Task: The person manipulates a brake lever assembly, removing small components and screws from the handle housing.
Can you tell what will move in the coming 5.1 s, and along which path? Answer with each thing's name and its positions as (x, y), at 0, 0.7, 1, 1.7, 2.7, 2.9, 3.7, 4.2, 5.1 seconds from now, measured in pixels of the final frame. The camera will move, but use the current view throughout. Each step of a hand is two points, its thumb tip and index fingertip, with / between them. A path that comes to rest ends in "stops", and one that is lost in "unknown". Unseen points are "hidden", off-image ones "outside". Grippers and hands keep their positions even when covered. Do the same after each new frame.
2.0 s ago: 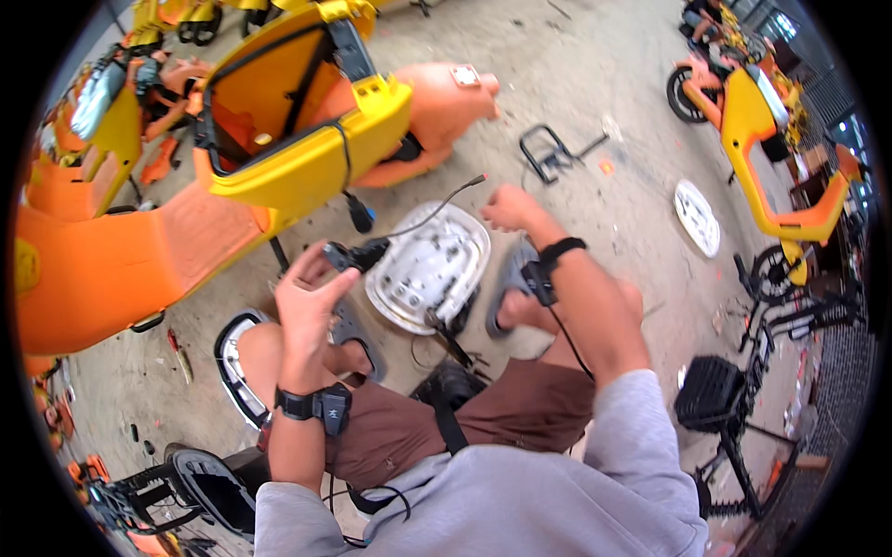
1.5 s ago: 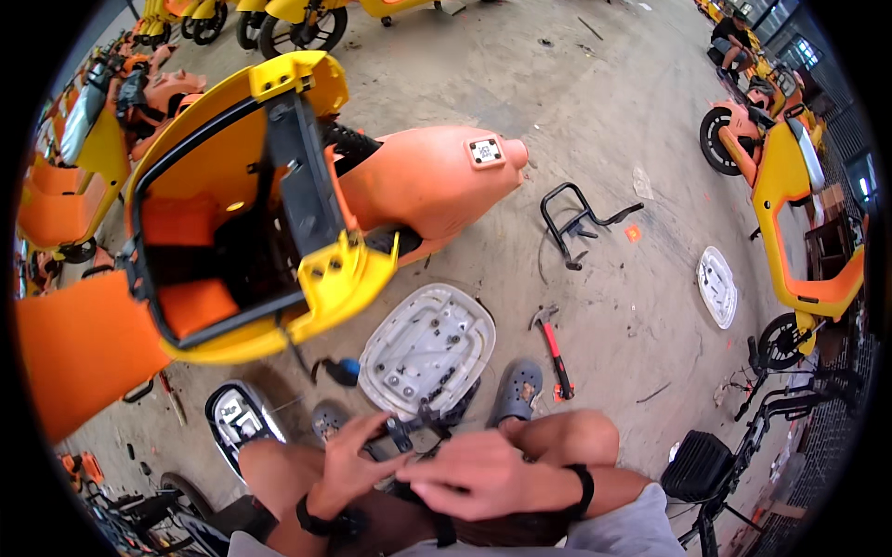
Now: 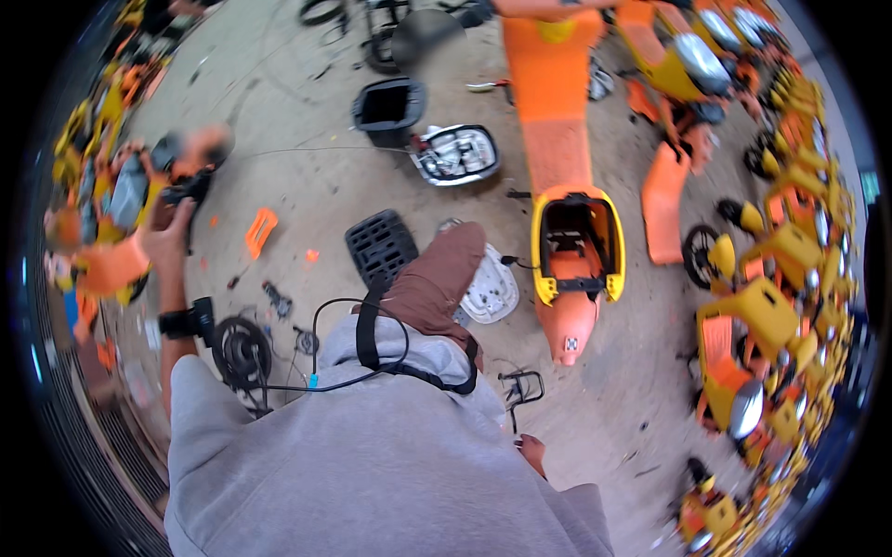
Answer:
black brake lever assembly with cable: (187, 191) (121, 382) (97, 372) (141, 286) (170, 97) (170, 76) (169, 12) outside outside
left hand: (181, 204)/(168, 191) (114, 383)/(112, 393) (94, 370)/(97, 392) (136, 284)/(134, 293) (163, 97)/(162, 109) (163, 77)/(162, 86) (162, 15)/(163, 17) outside outside
right hand: (524, 433)/(520, 434) (480, 328)/(480, 331) (439, 304)/(442, 310) (352, 177)/(355, 184) (313, 14)/(317, 20) (298, 5)/(300, 10) outside outside outside

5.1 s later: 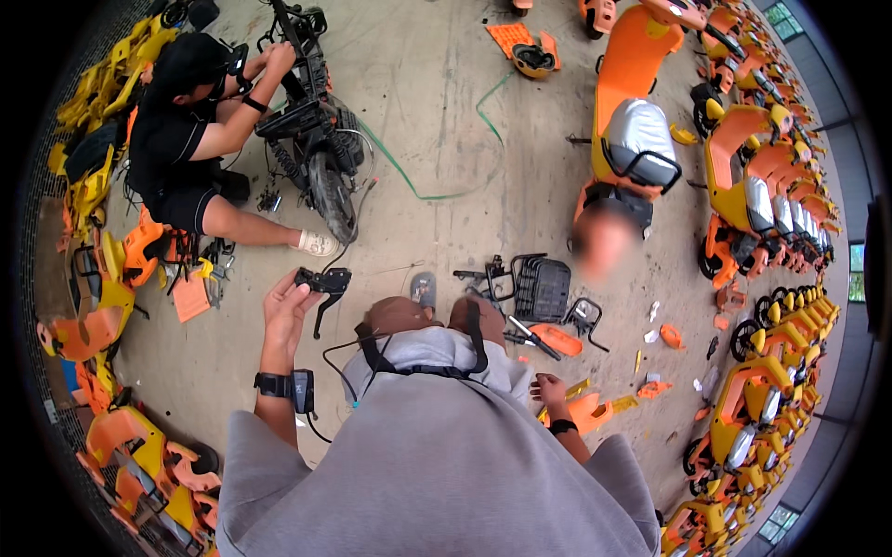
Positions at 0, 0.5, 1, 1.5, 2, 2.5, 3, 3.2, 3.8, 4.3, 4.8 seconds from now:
black brake lever assembly with cable: (329, 283) (365, 119) (386, 7) outside outside outside outside outside outside outside outside
left hand: (306, 285)/(306, 267) (350, 118)/(341, 110) (384, 7)/(365, 5) outside outside outside outside outside outside outside outside
right hand: (540, 373)/(535, 373) (565, 256)/(563, 258) (582, 161)/(578, 165) (558, 53)/(557, 60) outside outside outside outside outside outside outside

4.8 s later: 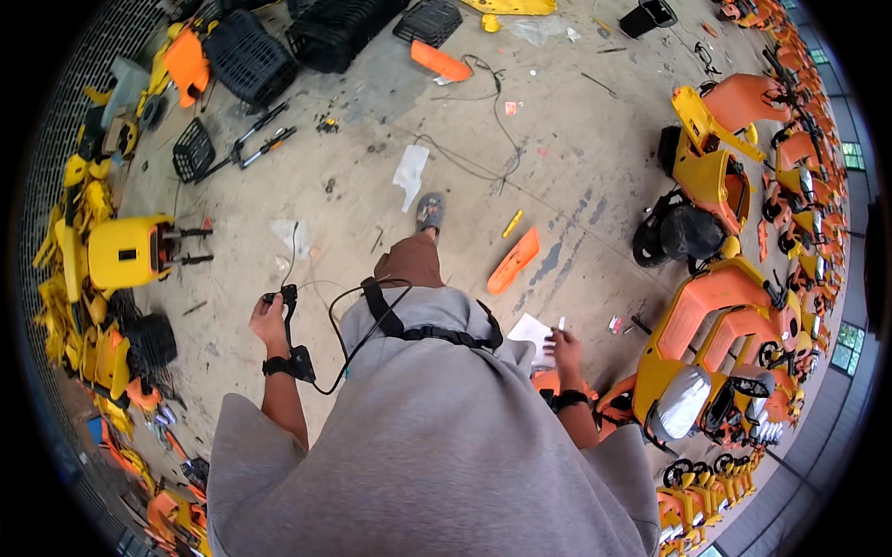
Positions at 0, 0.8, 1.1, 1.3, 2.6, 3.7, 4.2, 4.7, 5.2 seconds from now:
black brake lever assembly with cable: (286, 297) (357, 130) (455, 43) (481, 27) outside outside outside outside outside
left hand: (277, 294)/(275, 294) (355, 119)/(348, 126) (455, 35)/(444, 37) (480, 17)/(470, 20) outside outside outside outside outside
right hand: (556, 331)/(550, 330) (600, 237)/(596, 242) (657, 186)/(649, 189) (665, 164)/(658, 167) (679, 84)/(673, 86) (681, 58)/(677, 62) (666, 62)/(665, 66) (651, 58)/(652, 59) (654, 58)/(656, 58)

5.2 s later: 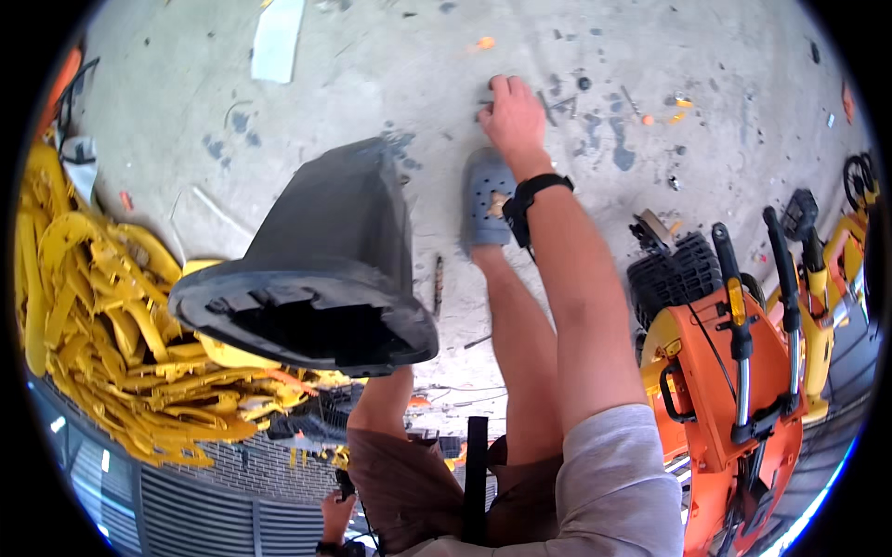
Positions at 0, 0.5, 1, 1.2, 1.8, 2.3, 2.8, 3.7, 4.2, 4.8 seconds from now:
black brake lever assembly with cable: (343, 485) (351, 478) (350, 479) (349, 479) (348, 479) (342, 481) (345, 483) (362, 490) (359, 486) (372, 479)
small dark metal bolts: (489, 100) (507, 116) (547, 99) (533, 93) (538, 101) (535, 180) (584, 116) (563, 112) (526, 153) (420, 115)
left hand: (353, 498)/(350, 497) (360, 489)/(357, 484) (365, 486)/(364, 479) (364, 489)/(363, 484) (357, 492)/(356, 487) (350, 490)/(345, 483) (357, 493)/(353, 488) (371, 501)/(365, 491) (372, 498)/(365, 491) (384, 488)/(377, 483)
right hand: (491, 109)/(493, 92) (498, 124)/(505, 117) (546, 115)/(559, 99) (538, 109)/(548, 97) (533, 112)/(547, 104) (535, 173)/(522, 170) (568, 106)/(580, 118) (555, 114)/(569, 118) (519, 139)/(517, 139) (404, 122)/(426, 123)

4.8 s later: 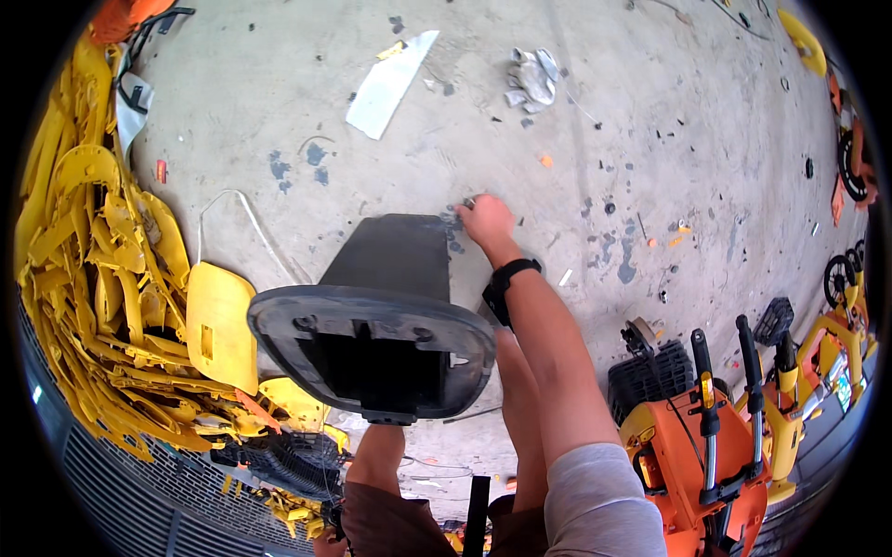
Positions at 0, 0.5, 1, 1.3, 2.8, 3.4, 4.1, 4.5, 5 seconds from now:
black brake lever assembly with cable: (333, 525) (292, 509) (255, 490) (236, 478) (271, 534) (463, 528) outside outside outside
small dark metal bolts: (468, 203) (524, 295) outside outside outside outside outside outside outside
left hand: (344, 536)/(337, 530) (330, 530)/(328, 525) (261, 494)/(263, 495) (243, 486)/(244, 482) (260, 529)/(276, 536) (469, 529)/(447, 526) outside outside outside
right hand: (456, 206)/(472, 212) (523, 300)/(532, 302) outside outside outside outside outside outside outside

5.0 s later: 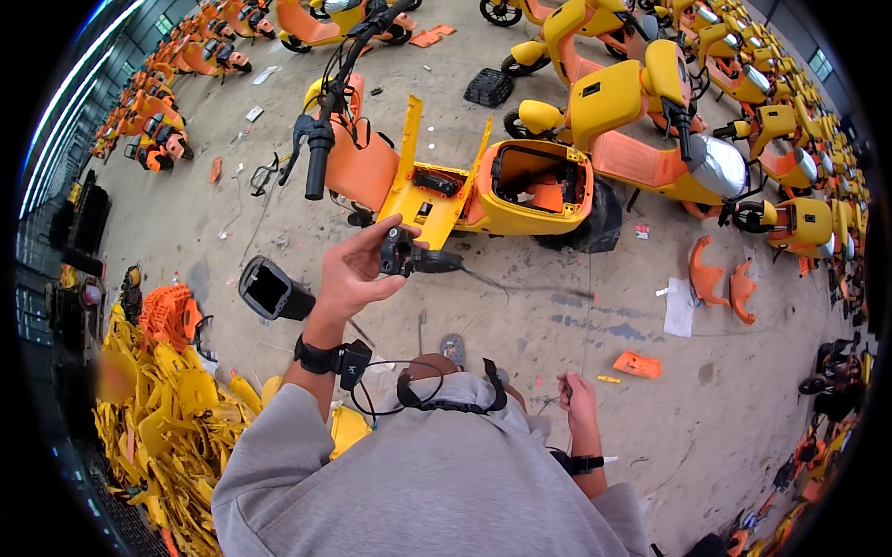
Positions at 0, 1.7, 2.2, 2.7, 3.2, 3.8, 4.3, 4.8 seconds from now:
black brake lever assembly with cable: (415, 258) (500, 327) (508, 316) (533, 304) (534, 310) (525, 296) (511, 294) (509, 325)
small dark metal bolts: (567, 391) hidden (560, 369) (577, 343) (584, 347) (591, 352) (564, 355) (551, 358)
left hand: (405, 282)/(400, 214) (486, 345)/(505, 289) (496, 332)/(512, 268) (516, 324)/(524, 248) (519, 329)/(524, 255) (510, 305)/(518, 263) (492, 322)/(505, 253) (477, 319)/(517, 269)
right hand: (570, 374)/(560, 378) (514, 364)/(536, 330) (523, 353)/(542, 322) (558, 319)/(551, 314) (575, 318)/(550, 330) (565, 334)/(568, 327) (541, 341)/(546, 330) (521, 356)/(528, 337)

